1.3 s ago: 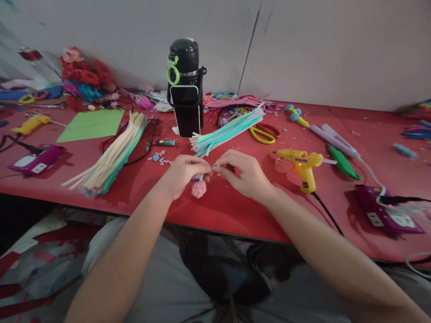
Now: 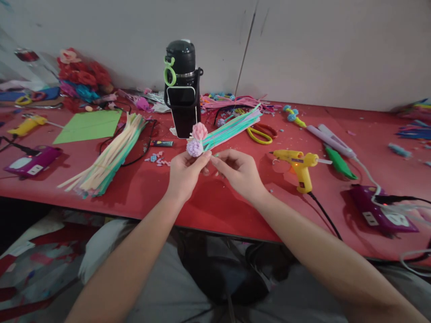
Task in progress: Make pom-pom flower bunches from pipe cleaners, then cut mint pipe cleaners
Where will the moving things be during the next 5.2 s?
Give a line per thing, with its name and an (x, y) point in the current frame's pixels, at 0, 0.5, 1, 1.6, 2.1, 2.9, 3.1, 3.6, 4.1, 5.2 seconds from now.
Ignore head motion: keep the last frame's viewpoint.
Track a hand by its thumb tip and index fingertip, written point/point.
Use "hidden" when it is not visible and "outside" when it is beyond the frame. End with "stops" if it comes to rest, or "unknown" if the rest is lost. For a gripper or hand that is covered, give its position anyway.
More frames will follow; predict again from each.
pink and lavender pom-pom flower bunch: (197, 144) (199, 144) (198, 142) (202, 147) (211, 152) (203, 148) (201, 147) (221, 150) (276, 181) (190, 141)
single pale pink pom-pom flower: hidden hidden hidden hidden hidden hidden hidden hidden (239, 163) (220, 159)
left hand: (212, 153)/(209, 159) (215, 154)/(210, 162) (211, 154)/(208, 163) (213, 162)/(209, 166) (211, 164)/(207, 169) (214, 160)/(210, 168) (214, 154)/(212, 165) (215, 168)/(216, 172) (253, 188)/(256, 194) (209, 159)/(198, 161)
right hand: (212, 159)/(214, 164) (216, 159)/(216, 167) (209, 165)/(212, 167) (216, 165)/(216, 171) (217, 169)/(218, 168) (221, 165)/(221, 169) (220, 162)/(220, 172) (222, 168)/(222, 140) (273, 179)/(261, 164) (212, 164)/(224, 170)

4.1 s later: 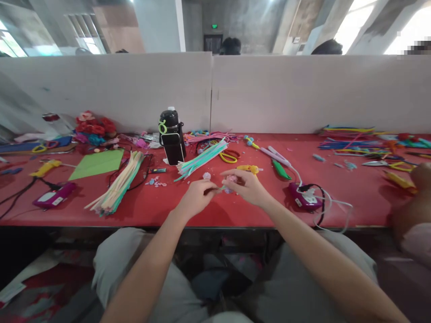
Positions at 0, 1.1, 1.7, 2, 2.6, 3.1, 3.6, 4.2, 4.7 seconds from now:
pink and lavender pom-pom flower bunch: (228, 184) (180, 168) (216, 175) (224, 179) (220, 180) (226, 179) (227, 180) (227, 179) (223, 203)
single pale pink pom-pom flower: (207, 177) (202, 178) (234, 180) (236, 179) (231, 186) (233, 183) (234, 184) (233, 183) hidden
left hand: (218, 190)/(221, 194) (191, 177)/(185, 179) (223, 189)/(218, 187) (227, 195)/(226, 191) (224, 192)/(221, 188) (228, 199)/(228, 191) (226, 195)/(223, 191) (213, 188)/(210, 181) (224, 209)/(228, 204)
right hand: (223, 182)/(220, 176) (196, 182)/(205, 185) (225, 188)/(223, 189) (227, 188)/(226, 189) (222, 194)/(222, 195) (225, 192)/(227, 193) (228, 191)/(229, 193) (227, 192)/(230, 195) (222, 210)/(225, 210)

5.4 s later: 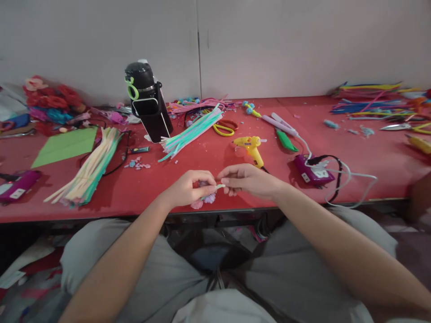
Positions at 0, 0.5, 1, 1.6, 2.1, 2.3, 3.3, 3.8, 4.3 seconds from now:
pink and lavender pom-pom flower bunch: (205, 196) (212, 195) (207, 190) (202, 199) (209, 169) (209, 174) (205, 218) (215, 219) (221, 190)
left hand: (219, 188)/(218, 194) (220, 198)/(219, 204) (217, 176)/(215, 183) (215, 186)/(213, 192) (208, 172)/(208, 178) (209, 176)/(209, 182) (218, 205)/(218, 209) (223, 210)/(227, 210) (220, 187)/(220, 182)
right hand: (222, 182)/(220, 184) (223, 189)/(226, 196) (221, 178)/(221, 185) (226, 178)/(222, 182) (216, 166)/(218, 180) (210, 174)/(213, 178) (226, 206)/(219, 200) (223, 203)/(224, 199) (214, 174)/(228, 181)

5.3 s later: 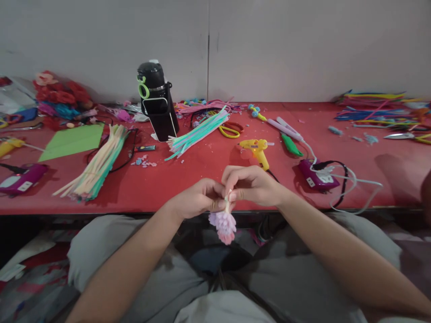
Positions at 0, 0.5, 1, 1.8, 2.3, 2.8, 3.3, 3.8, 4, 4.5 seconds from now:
pink and lavender pom-pom flower bunch: (224, 223) (218, 221) (215, 230) (214, 212) (215, 175) (211, 174) (211, 170) (206, 172) (205, 175) (202, 174)
left hand: (233, 208)/(228, 210) (228, 207)/(224, 210) (227, 216)/(223, 218) (228, 199)/(226, 204) (224, 176)/(223, 170) (218, 173)/(217, 169) (209, 156)/(210, 173) (208, 168)/(205, 169) (187, 164)/(185, 164) (168, 142)/(171, 144)
right hand: (228, 199)/(228, 198) (229, 202)/(221, 198) (229, 210)/(225, 208) (234, 197)/(231, 201) (232, 172)/(232, 177) (225, 177)/(230, 186) (221, 176)/(225, 184) (218, 178)/(221, 187) (217, 180)/(224, 189) (204, 150)/(203, 153)

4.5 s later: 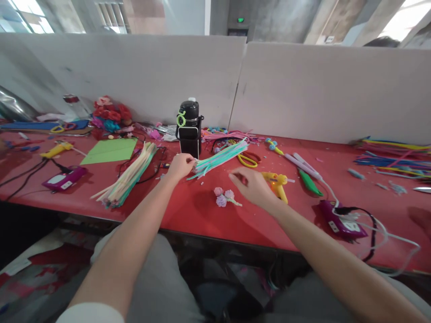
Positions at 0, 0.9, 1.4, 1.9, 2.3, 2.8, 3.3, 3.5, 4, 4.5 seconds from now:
pink and lavender pom-pom flower bunch: (224, 197) (224, 197) (224, 197) (226, 197) (233, 199) (229, 192) (238, 212) (239, 214) (236, 208) (237, 203)
cream pipe cleaner: hidden (190, 81) (229, 173) (249, 185) (252, 192) (256, 193) (257, 197) (258, 196) (251, 189) (301, 216)
left hand: (194, 162)/(196, 164) (90, 102)/(91, 108) (214, 159)/(212, 164) (226, 190)/(216, 187) (238, 203)/(235, 190) (237, 191)/(227, 186) (243, 206)/(238, 192) (250, 209)/(244, 205) (245, 205)/(240, 199) (249, 204)/(240, 191)
right hand: (229, 175)/(227, 178) (211, 159)/(205, 152) (244, 185)/(242, 166) (252, 190)/(252, 199) (245, 197)/(242, 201) (245, 200)/(242, 198) (248, 200)/(245, 204) (248, 198)/(246, 204) (254, 191)/(246, 192) (249, 201)/(246, 200)

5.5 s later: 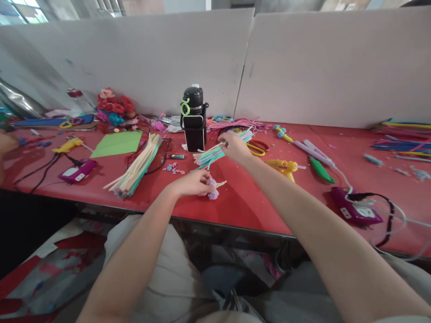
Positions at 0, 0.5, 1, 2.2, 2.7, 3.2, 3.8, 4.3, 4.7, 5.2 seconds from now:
pink and lavender pom-pom flower bunch: (213, 188) (203, 186) (203, 186) (203, 186) (203, 186) (203, 186) (220, 189) (236, 189) (239, 190) (240, 197)
mint pipe cleaner: hidden hidden hidden (175, 139) (224, 96) (238, 169) (303, 198) (298, 193) (293, 189) (308, 196)
left hand: (217, 191)/(214, 184) (196, 174)/(195, 169) (199, 157)/(200, 156) (133, 125)/(136, 135) (153, 127)/(153, 136) (218, 168)/(215, 167) (226, 190)/(226, 182) (243, 193)/(243, 183) (245, 195)/(246, 185) (253, 182)/(247, 191)
right hand: (221, 147)/(214, 145) (215, 162)/(205, 159) (209, 153)/(205, 152) (209, 153)/(205, 150) (227, 147)/(219, 144) (243, 170)/(235, 169) (252, 191)/(247, 177) (252, 191)/(246, 193) (251, 191)/(245, 192) (257, 192)/(249, 194)

